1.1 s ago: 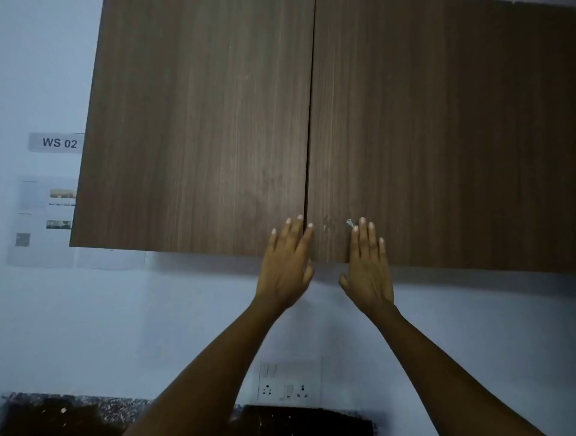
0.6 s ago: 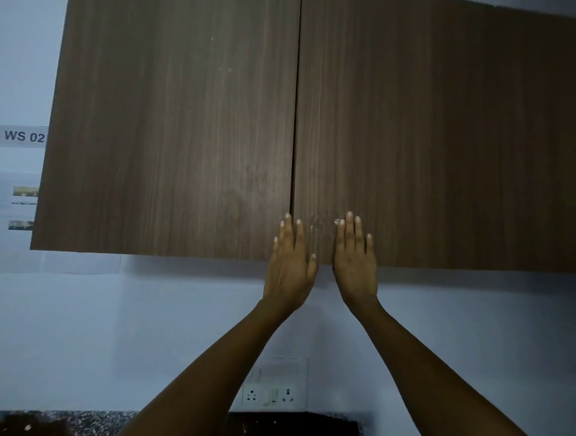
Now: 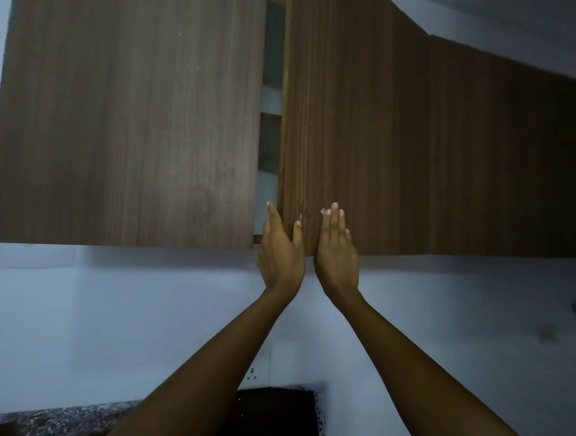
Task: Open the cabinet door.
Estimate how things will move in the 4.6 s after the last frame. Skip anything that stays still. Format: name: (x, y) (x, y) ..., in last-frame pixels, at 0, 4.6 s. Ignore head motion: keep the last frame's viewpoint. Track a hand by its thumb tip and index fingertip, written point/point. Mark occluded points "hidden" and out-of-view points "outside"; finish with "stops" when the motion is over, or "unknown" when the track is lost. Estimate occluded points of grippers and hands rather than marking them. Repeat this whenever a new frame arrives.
right wooden cabinet door: (356, 130) (415, 179)
left hand: (296, 219)/(267, 199) (267, 238)/(251, 211)
right hand: (319, 254)/(330, 214) (277, 234)/(272, 229)

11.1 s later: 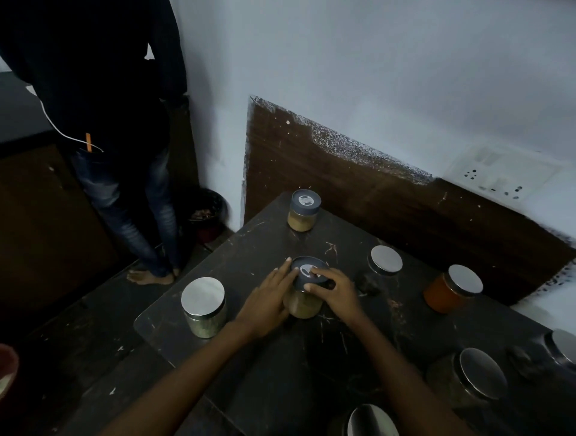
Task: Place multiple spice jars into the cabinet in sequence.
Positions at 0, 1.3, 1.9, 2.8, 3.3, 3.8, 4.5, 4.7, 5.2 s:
grey-lidded Garam Masala jar: (306, 289) (325, 305) (330, 302) (336, 294) (351, 284) (421, 169) outside outside outside
left hand: (292, 305)/(297, 260) (321, 345)/(329, 261) (324, 347)/(332, 254) (328, 329)/(331, 246) (336, 326)/(344, 234) (382, 237)/(411, 122) outside outside outside
right hand: (306, 288)/(310, 270) (315, 345)/(332, 257) (327, 342)/(343, 254) (340, 343)/(360, 249) (346, 330)/(375, 236) (397, 243)/(451, 125) outside outside outside

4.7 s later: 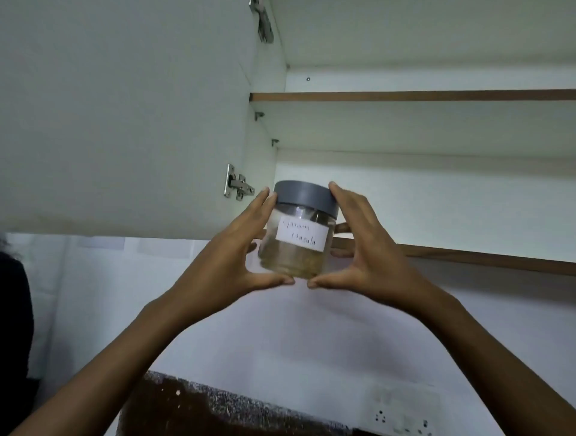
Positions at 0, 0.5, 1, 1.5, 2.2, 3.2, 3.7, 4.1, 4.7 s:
grey-lidded Garam Masala jar: (300, 230) (277, 196) (272, 201) (265, 201) (262, 202) hidden hidden hidden hidden
left hand: (296, 284)/(280, 187) (276, 235)/(269, 200) (275, 256)/(255, 211) (274, 266)/(255, 214) (316, 364)/(322, 329) unknown
right hand: (306, 286)/(328, 180) (285, 232)/(297, 162) (266, 223)/(285, 178) (253, 218)/(285, 173) (309, 330)/(316, 293) unknown

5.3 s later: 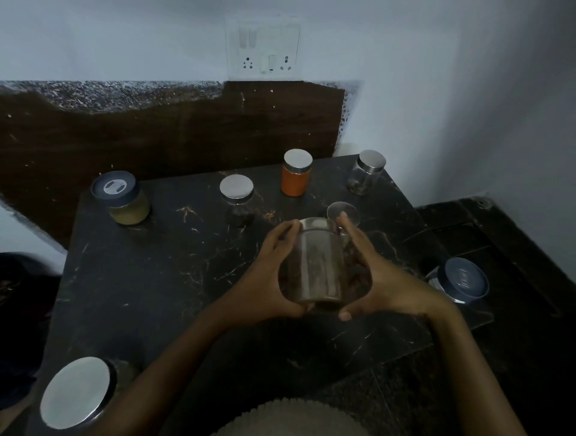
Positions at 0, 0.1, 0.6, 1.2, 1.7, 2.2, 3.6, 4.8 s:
steel-lidded Cinnamon jar: (320, 264) (322, 263) (322, 252) (322, 244) (324, 242) (322, 156) hidden hidden
left hand: (318, 313)/(300, 218) (317, 313)/(300, 218) (323, 297)/(303, 206) (331, 290)/(309, 198) (321, 292)/(319, 191) (313, 230)/(303, 88) outside outside
right hand: (333, 317)/(339, 210) (338, 319)/(343, 213) (333, 308)/(346, 201) (333, 303)/(349, 194) (331, 298)/(343, 189) (335, 228)/(348, 85) unknown

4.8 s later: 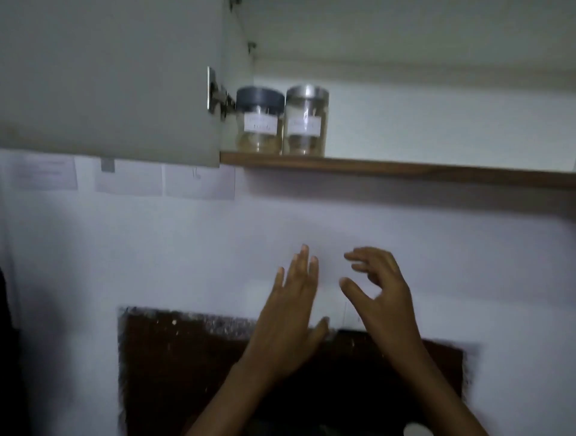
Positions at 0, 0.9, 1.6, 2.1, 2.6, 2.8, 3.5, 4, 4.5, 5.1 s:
left hand: (332, 312)/(315, 252) outside outside outside outside outside outside outside outside outside/(346, 352)
right hand: (339, 278)/(340, 257) outside outside outside outside outside outside outside outside outside/(398, 356)

